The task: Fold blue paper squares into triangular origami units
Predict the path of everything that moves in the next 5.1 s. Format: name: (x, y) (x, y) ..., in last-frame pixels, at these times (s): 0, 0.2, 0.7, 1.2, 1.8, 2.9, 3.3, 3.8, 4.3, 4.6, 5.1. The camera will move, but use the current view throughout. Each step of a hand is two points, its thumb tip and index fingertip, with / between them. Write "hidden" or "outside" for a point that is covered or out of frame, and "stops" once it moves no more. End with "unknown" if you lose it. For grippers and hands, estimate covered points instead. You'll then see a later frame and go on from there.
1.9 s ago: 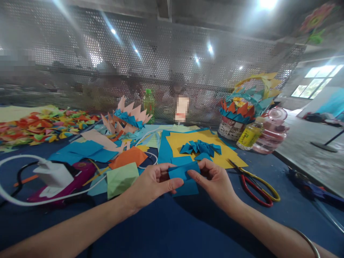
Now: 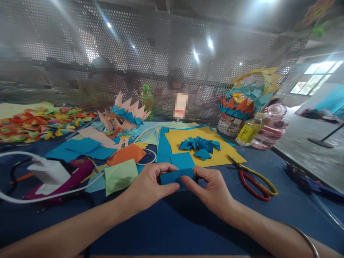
blue origami paper square: (177, 176) (177, 176) (178, 173) (179, 171) (180, 172) (175, 168) (178, 177) (176, 176) (178, 182) stops
left hand: (181, 187)/(182, 180) (179, 186)/(179, 178) (180, 185)/(177, 174) (177, 183)/(174, 173) (182, 186)/(179, 179) (175, 176)/(170, 178) (175, 185)/(173, 183) (179, 185)/(175, 179) (179, 176)/(175, 170) (180, 186)/(187, 167) (178, 188)/(175, 192)
right hand: (183, 177)/(191, 189) (180, 180)/(190, 190) (179, 181)/(185, 189) (181, 178)/(184, 183) (182, 176)/(184, 182) (189, 166)/(187, 163) (185, 176)/(180, 171) (187, 178)/(177, 179) (188, 178)/(180, 186) (186, 181)/(181, 190) (189, 180)/(180, 185)

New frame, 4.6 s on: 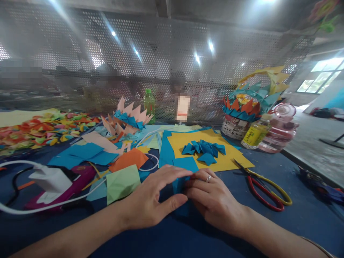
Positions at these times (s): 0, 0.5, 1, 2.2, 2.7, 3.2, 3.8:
blue origami paper square: (181, 190) (182, 188) (180, 184) (177, 186) (176, 184) (177, 185) (178, 182)
left hand: (185, 195)/(191, 174) (182, 198)/(179, 201) (177, 196)/(176, 203) unknown
right hand: (190, 190)/(185, 200) (194, 188)/(184, 194) (189, 196)/(188, 204) (183, 198)/(190, 201) (181, 189)/(187, 194) stops

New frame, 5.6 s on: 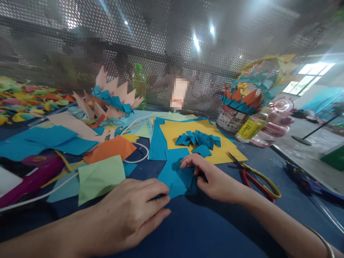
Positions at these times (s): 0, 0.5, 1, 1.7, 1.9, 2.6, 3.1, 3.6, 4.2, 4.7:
left hand: (167, 208)/(171, 205) (166, 207)/(173, 205) (166, 208)/(174, 204) (165, 208)/(173, 204) (164, 205)/(173, 200) (164, 200)/(173, 193) (166, 207)/(177, 197) (167, 207)/(177, 199) (165, 208)/(177, 200) (164, 195)/(176, 180)
right hand: (203, 179)/(182, 171) (194, 170)/(183, 168) (202, 192)/(175, 175) (196, 176)/(180, 177) (194, 172)/(187, 178) (186, 192)/(181, 200) (192, 184)/(193, 196) (184, 194)/(190, 194) (185, 186)/(189, 188) (182, 186)/(187, 188)

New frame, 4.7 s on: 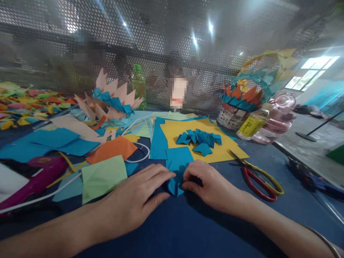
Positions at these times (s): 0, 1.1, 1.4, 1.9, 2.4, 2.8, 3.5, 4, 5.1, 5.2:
blue origami paper square: (176, 181) (176, 189) (177, 190) (175, 189) (175, 184) stops
left hand: (165, 193)/(177, 178) (174, 189)/(173, 197) (173, 189)/(173, 197) (170, 188)/(172, 186) (162, 196)/(168, 205) (152, 209)/(175, 208) (164, 207)/(170, 219) (173, 210)/(175, 210) (182, 218)/(177, 207) (182, 219)/(177, 208)
right hand: (183, 184)/(188, 186) (182, 190)/(184, 192) (183, 190)/(185, 193) (184, 190)/(186, 194) (182, 189)/(188, 192) (182, 189)/(188, 192) (182, 189)/(189, 191) (182, 189)/(188, 192) (182, 188)/(187, 189) (183, 189)/(187, 186)

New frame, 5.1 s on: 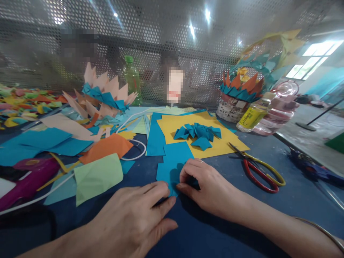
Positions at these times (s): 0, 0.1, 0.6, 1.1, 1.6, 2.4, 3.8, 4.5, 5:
blue origami paper square: (171, 178) (171, 179) (171, 179) (171, 180) (172, 178) (179, 185) (178, 193) (173, 191) (172, 191)
left hand: (178, 218)/(175, 205) (178, 219)/(175, 205) (175, 217)/(176, 206) (170, 209)/(174, 205) (173, 212)/(179, 201) (172, 212)/(174, 203) (179, 227)/(178, 216) (180, 232)/(177, 220) (177, 233)/(179, 220)
right hand: (180, 184)/(185, 185) (181, 185)/(185, 182) (184, 179)/(186, 175) (180, 183)/(185, 177) (182, 179)/(183, 172) (199, 175)/(185, 186) (191, 209)/(189, 201) (175, 197)/(185, 195) (177, 191)/(187, 192)

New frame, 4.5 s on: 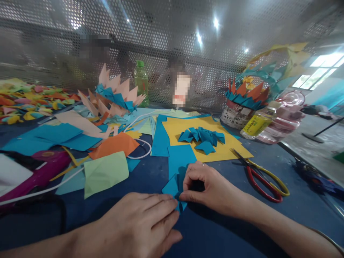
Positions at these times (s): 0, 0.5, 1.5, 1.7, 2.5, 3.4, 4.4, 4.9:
left hand: (185, 228)/(180, 218) (182, 229)/(182, 219) (186, 232)/(187, 214) (188, 232)/(186, 213) (191, 238)/(189, 215) (185, 231)/(186, 219) (174, 201)/(174, 199) (177, 210)/(173, 201)
right hand: (179, 197)/(188, 196) (180, 192)/(190, 193) (182, 194)/(191, 194) (181, 194)/(190, 193) (206, 174)/(183, 168) (188, 182)/(178, 170) (199, 191)/(175, 185) (181, 199)/(185, 196)

